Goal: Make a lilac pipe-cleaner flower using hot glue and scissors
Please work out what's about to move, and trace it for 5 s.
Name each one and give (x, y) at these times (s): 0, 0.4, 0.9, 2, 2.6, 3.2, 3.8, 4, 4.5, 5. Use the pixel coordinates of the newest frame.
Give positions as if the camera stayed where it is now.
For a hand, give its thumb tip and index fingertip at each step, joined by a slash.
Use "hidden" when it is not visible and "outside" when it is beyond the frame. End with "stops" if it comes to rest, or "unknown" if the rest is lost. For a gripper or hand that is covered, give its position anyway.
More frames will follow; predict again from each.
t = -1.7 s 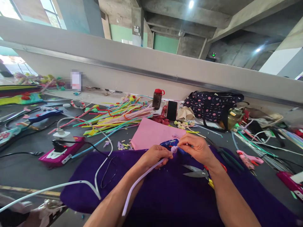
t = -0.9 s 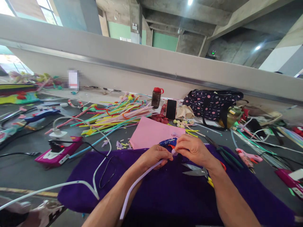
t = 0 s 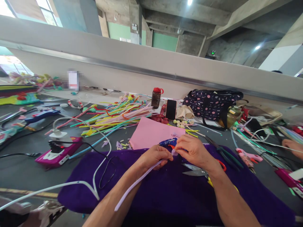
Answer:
long lilac pipe cleaner with coiled flower head: (146, 174) (146, 173) (150, 172) (154, 170) (152, 171) (148, 171) (144, 173) (144, 173) (144, 174) (148, 173)
left hand: (172, 157)/(172, 161) (172, 156)/(172, 160) (171, 146)/(168, 151) (170, 147)/(169, 151) (171, 147)/(169, 152) (171, 149)/(169, 153) (170, 152)/(171, 158) (170, 152)/(171, 159) (170, 153)/(171, 159) (168, 146)/(169, 151)
right hand: (177, 149)/(175, 153) (178, 148)/(172, 147) (180, 139)/(178, 137) (175, 143)/(175, 147) (177, 143)/(177, 149) (182, 138)/(179, 142) (177, 146)/(172, 142) (176, 148)/(171, 146) (175, 149)/(171, 148) (183, 140)/(178, 132)

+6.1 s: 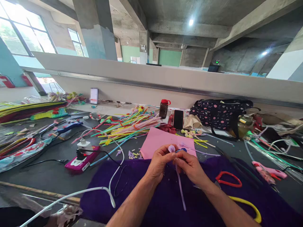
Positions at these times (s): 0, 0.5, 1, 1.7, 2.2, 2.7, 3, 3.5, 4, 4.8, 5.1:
long lilac pipe cleaner with coiled flower head: (178, 175) (177, 176) (177, 175) (176, 176) (172, 180) (154, 180) (152, 177) (154, 179) (160, 180) (175, 183) (174, 184)
small lilac pipe-cleaner snippet: hidden hidden hidden hidden hidden hidden hidden (135, 149) (173, 139) (176, 153) (176, 153)
left hand: (176, 155)/(176, 147) (177, 159)/(176, 148) (178, 156)/(180, 159) (172, 150)/(173, 154) (169, 155)/(171, 160) (156, 159)/(164, 162) (156, 157)/(159, 161) (158, 156)/(162, 160) (163, 147)/(166, 151) (174, 153)/(174, 156) (175, 153)/(176, 156)
right hand: (176, 159)/(175, 164) (176, 161)/(176, 166) (178, 161)/(177, 165) (174, 164)/(175, 169) (178, 153)/(177, 153) (137, 149)/(136, 152) (140, 151)/(140, 153) (134, 147)/(137, 149) (174, 142)/(173, 141) (180, 153)/(178, 152) (179, 154)/(177, 153)

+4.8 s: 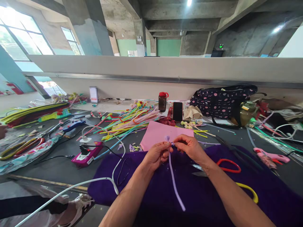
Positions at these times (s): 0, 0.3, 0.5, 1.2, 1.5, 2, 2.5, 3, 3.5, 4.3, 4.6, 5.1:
long lilac pipe cleaner with coiled flower head: (171, 172) (171, 172) (171, 173) (170, 172) (170, 172) (170, 176) (170, 174) (170, 171) (169, 174) (171, 177) (168, 177) (168, 179)
right hand: (176, 145)/(174, 144) (176, 145)/(174, 144) (175, 146)/(173, 145) (177, 142)/(173, 143) (176, 143)/(174, 146) (176, 145)/(175, 148) (178, 141)/(176, 146) (175, 148)/(176, 150) (175, 146)/(177, 146) (173, 146)/(174, 147) (174, 148)/(175, 149) (175, 147)/(175, 149)

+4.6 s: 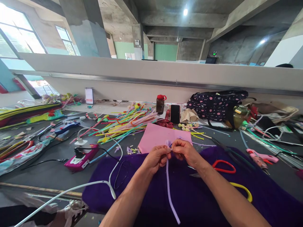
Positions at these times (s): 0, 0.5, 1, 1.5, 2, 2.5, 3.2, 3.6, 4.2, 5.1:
long lilac pipe cleaner with coiled flower head: (168, 178) (167, 180) (167, 181) (168, 181) (173, 181) (179, 169) (170, 167) (162, 173) (162, 174) (161, 171)
small lilac pipe-cleaner snippet: (171, 147) (171, 149) (172, 149) (172, 151) (170, 149) hidden hidden (169, 156) (170, 168) (171, 167)
left hand: (171, 150)/(168, 153) (170, 150)/(169, 153) (170, 151)/(171, 153) (171, 151)/(170, 154) (170, 150)/(169, 154) (167, 147)/(168, 143) (167, 144)/(168, 145) (166, 145)/(166, 147) stops
right hand: (173, 149)/(174, 150) (174, 149)/(174, 151) (175, 147)/(174, 151) (174, 148)/(174, 152) (172, 150)/(170, 150) (169, 159)/(171, 161) (165, 160)/(166, 162) (172, 155)/(170, 156) (172, 164)/(170, 168) (183, 145)/(176, 142)

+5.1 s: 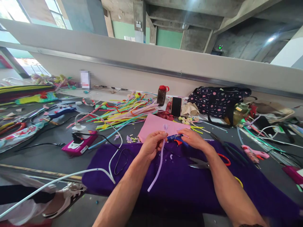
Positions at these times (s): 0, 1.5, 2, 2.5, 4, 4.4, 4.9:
blue hot glue gun: (177, 138) (187, 122) (182, 132) hidden (181, 135) stops
right hand: (182, 138)/(176, 134) (188, 134)/(186, 130) (188, 141)/(183, 143) unknown

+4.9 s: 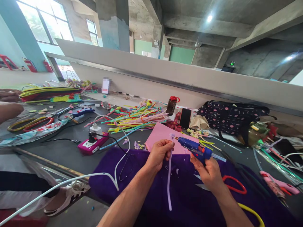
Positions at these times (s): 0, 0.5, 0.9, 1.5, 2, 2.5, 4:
blue hot glue gun: (196, 149) (194, 149) (195, 149) (195, 148) (197, 141) (187, 148) (185, 148)
left hand: (174, 143)/(173, 147) (174, 143)/(173, 148) (174, 143)/(174, 148) (173, 142)/(173, 147) (170, 139)/(169, 144) (175, 144)/(174, 147) (182, 150)/(181, 152)
right hand: (193, 159)/(191, 158) (192, 158)/(190, 156) (193, 159)/(191, 158) (193, 159)/(190, 157) (197, 147)/(196, 151) (189, 150)/(189, 149) (187, 153)/(184, 152)

